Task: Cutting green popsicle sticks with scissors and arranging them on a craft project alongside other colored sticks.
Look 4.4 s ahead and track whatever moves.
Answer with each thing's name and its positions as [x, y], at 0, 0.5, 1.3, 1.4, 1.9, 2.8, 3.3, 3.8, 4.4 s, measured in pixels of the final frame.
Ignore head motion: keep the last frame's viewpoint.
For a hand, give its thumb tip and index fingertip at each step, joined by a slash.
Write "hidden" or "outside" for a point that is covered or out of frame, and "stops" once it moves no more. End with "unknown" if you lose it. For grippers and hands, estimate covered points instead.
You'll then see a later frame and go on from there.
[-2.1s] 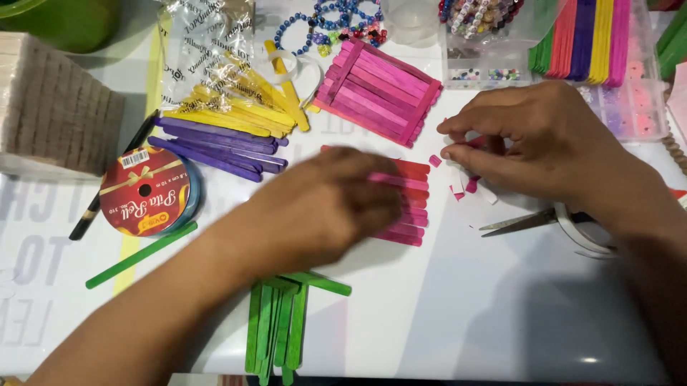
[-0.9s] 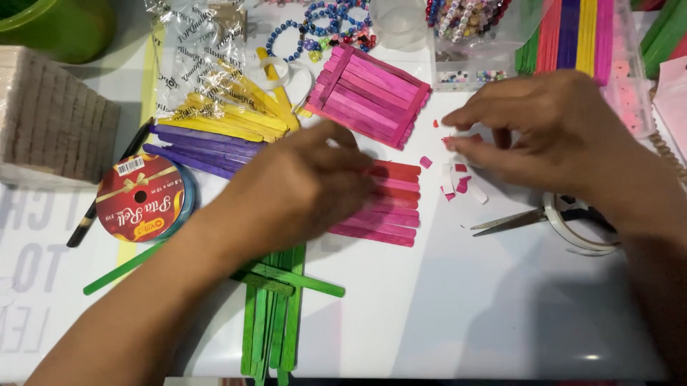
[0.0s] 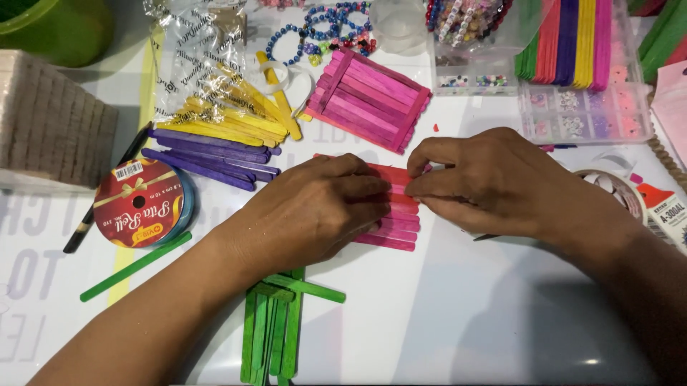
magenta popsicle stick panel: [368, 101] [368, 101] [368, 101] [368, 101] [368, 101] [368, 101] [368, 101] [379, 112] [383, 119]
left hand: [377, 215]/[378, 208] [380, 205]/[388, 193] [177, 23]/[197, 12] [282, 94]/[287, 81] [375, 215]/[373, 213] [371, 214]/[368, 212] [360, 177]/[363, 163] [348, 169]/[344, 144] [344, 170]/[342, 141]
right hand: [426, 188]/[415, 192] [412, 206]/[407, 199] [396, 232]/[393, 212] [398, 231]/[391, 212] [400, 219]/[396, 216] [416, 208]/[406, 207] [447, 121]/[443, 124] [440, 137]/[411, 136] [421, 124]/[417, 84]

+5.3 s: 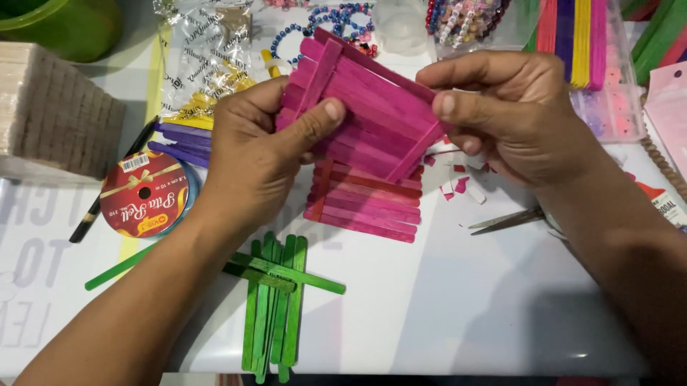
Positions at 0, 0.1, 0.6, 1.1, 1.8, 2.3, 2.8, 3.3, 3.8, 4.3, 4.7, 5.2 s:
magenta popsicle stick panel: [365, 107] [363, 109] [363, 148] [375, 178] [372, 188] [378, 192] [371, 152] [369, 141] [419, 186] [373, 146] [368, 159] [377, 143]
left hand: [339, 113]/[338, 107] [338, 112]/[339, 102] [353, 128]/[353, 135] [379, 161]/[373, 159] [388, 172]/[382, 168] [386, 173]/[380, 168] [367, 147]/[364, 135] [357, 133]/[354, 121] [398, 228]/[409, 184] [393, 175]/[384, 143] [398, 178]/[376, 180] [359, 130]/[365, 152]
right hand: [437, 105]/[427, 78] [435, 104]/[421, 83] [410, 142]/[413, 129] [406, 154]/[405, 145] [397, 168]/[402, 170] [404, 167]/[409, 170] [422, 159]/[423, 147] [424, 169]/[421, 146] [459, 151]/[438, 141] [418, 153]/[429, 152] [410, 162]/[427, 167] [420, 143]/[428, 144]

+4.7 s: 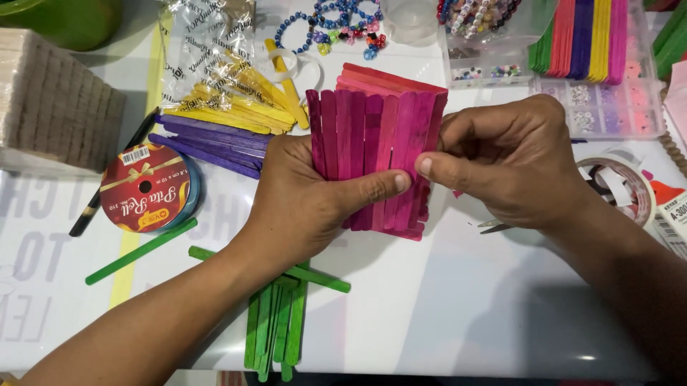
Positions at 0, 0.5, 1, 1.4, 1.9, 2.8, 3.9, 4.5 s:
magenta popsicle stick panel: [376, 159] [386, 142] [473, 60] [426, 75] [403, 91] [401, 107] stops
red and pink popsicle stick panel: [399, 232] [399, 232] [399, 232] [398, 199] [401, 207] [409, 228] [409, 218] [401, 218]
left hand: [406, 179]/[383, 181] [367, 129]/[373, 151] [319, 79]/[335, 54] [393, 210]/[393, 177] [400, 232]/[386, 201] [412, 231]/[389, 210] [406, 239]/[371, 226] [390, 229]/[362, 241]
right hand: [419, 161]/[437, 167] [429, 142]/[438, 143] [512, 41]/[525, 66] [449, 80]/[458, 80] [434, 101]/[441, 70] [492, 41]/[500, 26] [435, 225]/[436, 230] [435, 230]/[448, 240]

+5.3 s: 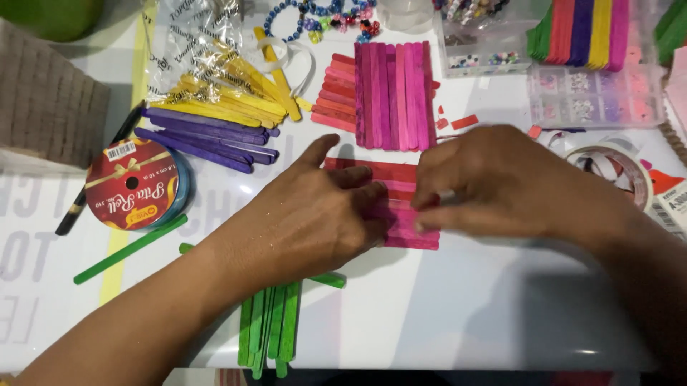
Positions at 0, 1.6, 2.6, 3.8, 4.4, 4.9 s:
red and pink popsicle stick panel: [393, 205] [377, 199] stops
left hand: [369, 226]/[362, 232] [339, 348]/[345, 365] [291, 69]/[302, 54] [278, 187]/[287, 182] outside/[180, 14] outside
right hand: [418, 218]/[417, 216] [593, 11]/[588, 35] outside [461, 90]/[463, 82] [466, 79]/[468, 75] [472, 76]/[472, 77]

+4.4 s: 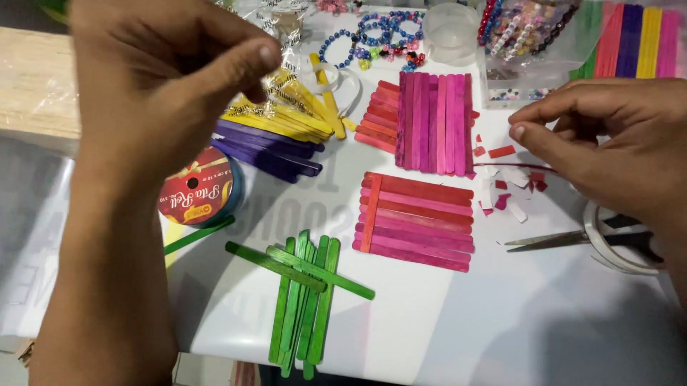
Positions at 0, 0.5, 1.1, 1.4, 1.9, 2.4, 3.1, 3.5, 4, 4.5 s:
bunch of green popsicle sticks: [303, 303] [303, 303] [303, 303] [303, 303] [303, 303] [303, 303] [303, 303] [303, 303] [293, 319] [293, 310]
clear printed plastic bag: [268, 38] [268, 38] [268, 38] [268, 38] [268, 38] [247, 36] [239, 54] stops
left hand: [282, 38]/[269, 52] [73, 78]/[126, 54] [363, 154]/[369, 150] [329, 79]/[348, 76] [241, 33]/[284, 20] [269, 106]/[269, 109] [316, 133]/[320, 122] [297, 304]/[302, 243] [292, 245]/[294, 241] [270, 233]/[275, 250]
right hand: [512, 117]/[515, 114] [518, 114]/[518, 115] [514, 112]/[519, 110] [496, 141]/[503, 132] [502, 137]/[505, 133] [501, 147]/[500, 146] [500, 151]/[500, 153] [503, 150]/[502, 156] [505, 145]/[505, 153] [510, 145]/[516, 139]

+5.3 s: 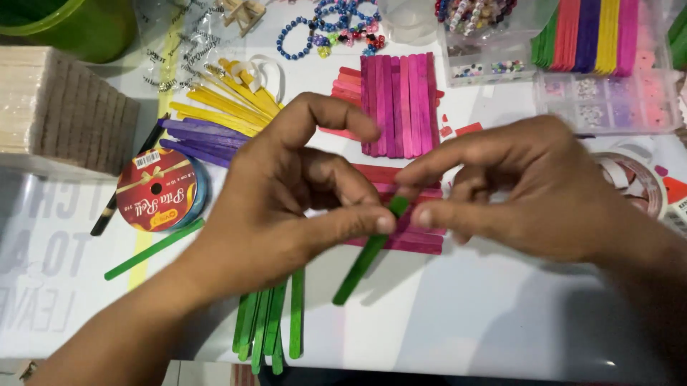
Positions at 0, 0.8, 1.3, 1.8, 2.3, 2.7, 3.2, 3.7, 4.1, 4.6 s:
dark green popsicle stick: [370, 250] [450, 156] [432, 189] [402, 198] [389, 173] [390, 178] [394, 181] [340, 185] [361, 224] [315, 180]
green popsicle stick: hidden [268, 261] [263, 255] hidden hidden hidden hidden hidden [236, 275] [236, 275]
black-handled scissors: [614, 177] [614, 177] [614, 177] [614, 177] [614, 177] [531, 226] [668, 194] [599, 189] [434, 210] [356, 157]
white tape roll: [623, 188] [623, 188] [623, 188] [623, 188] [623, 188] [643, 179] [660, 171] [640, 125] stops
left hand: [390, 223]/[371, 143] [291, 256]/[257, 223] [326, 200]/[305, 198] [416, 224]/[422, 199] [390, 186]/[393, 190] [391, 187]/[392, 198] [393, 187]/[395, 200] [411, 203]/[424, 179] [427, 224]/[426, 236] [385, 163]/[395, 136]
right hand: [421, 218]/[404, 179] [472, 109]/[471, 90] [442, 145]/[433, 121] [425, 165]/[426, 141] [610, 124]/[600, 101] [563, 219]/[568, 217] [625, 173]/[605, 169] [577, 123]/[574, 84] [417, 174]/[420, 153] [401, 208]/[417, 174]

